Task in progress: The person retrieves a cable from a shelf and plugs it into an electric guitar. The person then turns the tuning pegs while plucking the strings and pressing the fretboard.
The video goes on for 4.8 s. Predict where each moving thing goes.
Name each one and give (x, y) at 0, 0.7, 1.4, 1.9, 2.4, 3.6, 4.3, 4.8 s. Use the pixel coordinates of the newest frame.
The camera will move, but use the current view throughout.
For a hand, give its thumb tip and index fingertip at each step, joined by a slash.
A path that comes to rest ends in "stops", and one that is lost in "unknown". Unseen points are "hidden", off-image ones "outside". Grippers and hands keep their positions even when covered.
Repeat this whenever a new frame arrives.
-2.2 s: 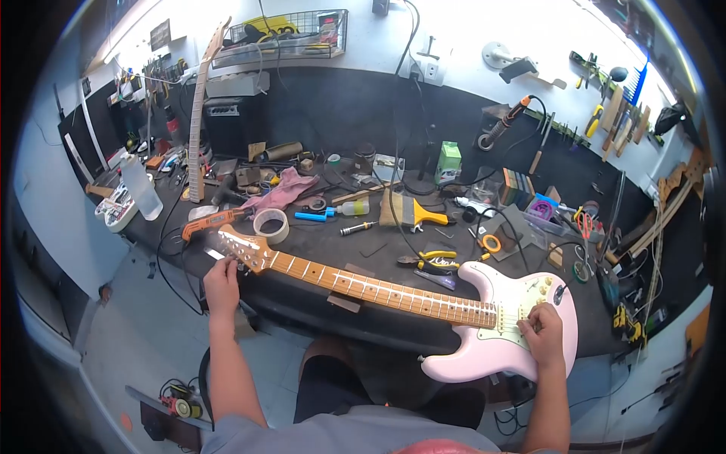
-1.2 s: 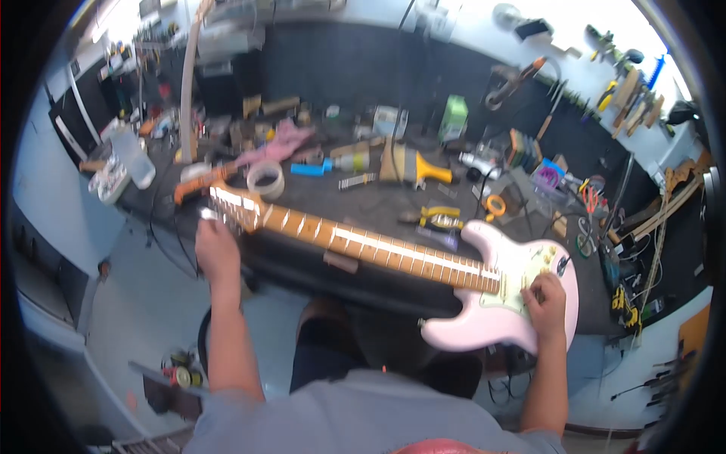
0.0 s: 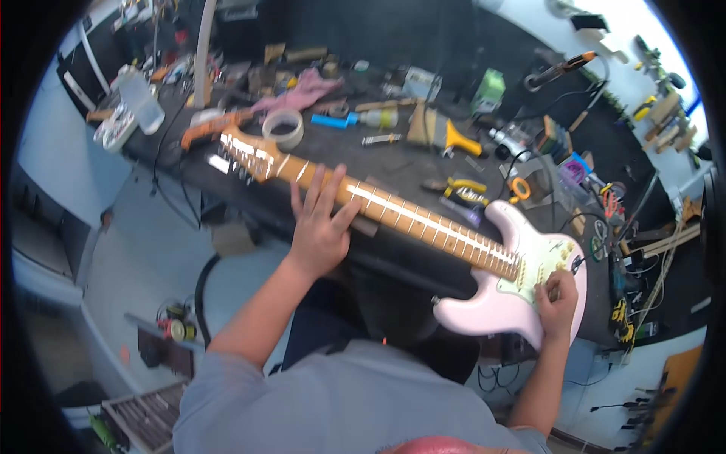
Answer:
left hand: (337, 221)/(358, 201) (234, 177)/(231, 167) (235, 169)/(231, 167) (233, 170)/(233, 171) (232, 164)/(238, 176) (234, 171)/(231, 168) (234, 164)/(240, 176) (234, 170)/(232, 169)

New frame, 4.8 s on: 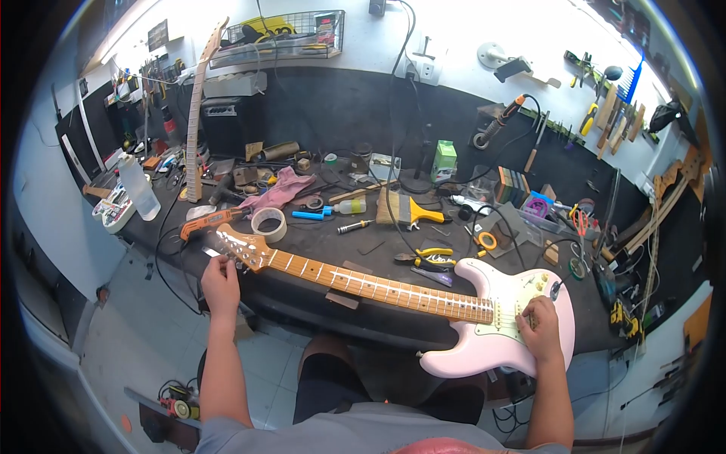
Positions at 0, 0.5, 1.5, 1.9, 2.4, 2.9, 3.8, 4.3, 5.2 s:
pink electric guitar: (462, 306) (463, 307) (442, 305) (458, 308) (424, 298) (412, 288) (465, 307) stops
left hand: (231, 261)/(229, 260) (230, 265)/(229, 257) (225, 257)/(223, 253) (225, 254)/(224, 255) (219, 248)/(216, 248) (219, 247)/(216, 246) (223, 251)/(230, 258) (224, 251)/(227, 260) (226, 257)/(224, 253)
right hand: (519, 322)/(528, 317) (520, 323)/(531, 317) (523, 315)/(528, 313) (522, 318)/(531, 315) (592, 301)/(594, 303) (588, 317)/(588, 320) (521, 321)/(528, 317) stops

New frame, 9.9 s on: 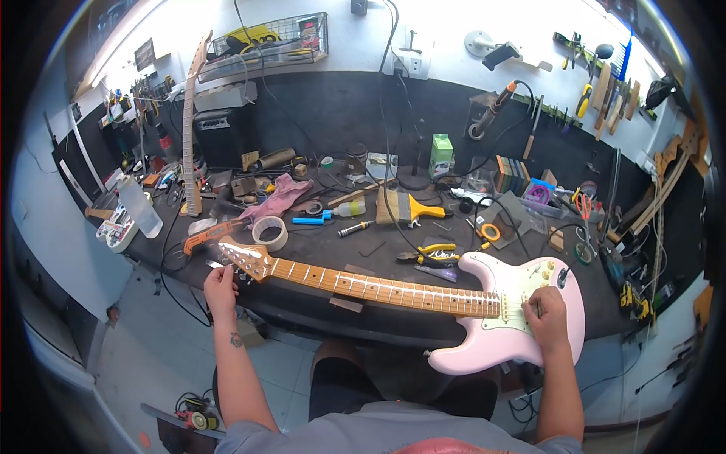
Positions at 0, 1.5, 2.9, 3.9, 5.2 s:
pink electric guitar: (468, 302) (465, 303) (467, 303) (446, 303) (466, 301)
left hand: (229, 265)/(234, 270) (224, 267)/(220, 256) (216, 258)/(217, 261) (243, 276)/(242, 278) (238, 278)/(239, 280)

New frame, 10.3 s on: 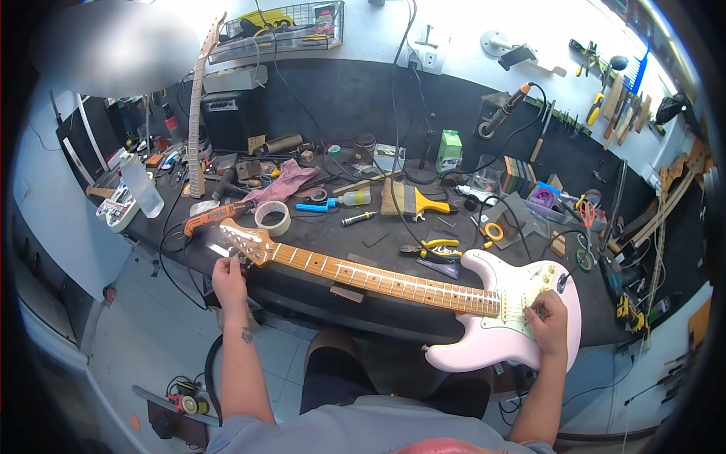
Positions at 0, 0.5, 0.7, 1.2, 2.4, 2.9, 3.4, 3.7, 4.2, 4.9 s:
pink electric guitar: (467, 300) (468, 300) (468, 300) (468, 299) (469, 300) (469, 300) (469, 299) (469, 300) (468, 300) (447, 298)

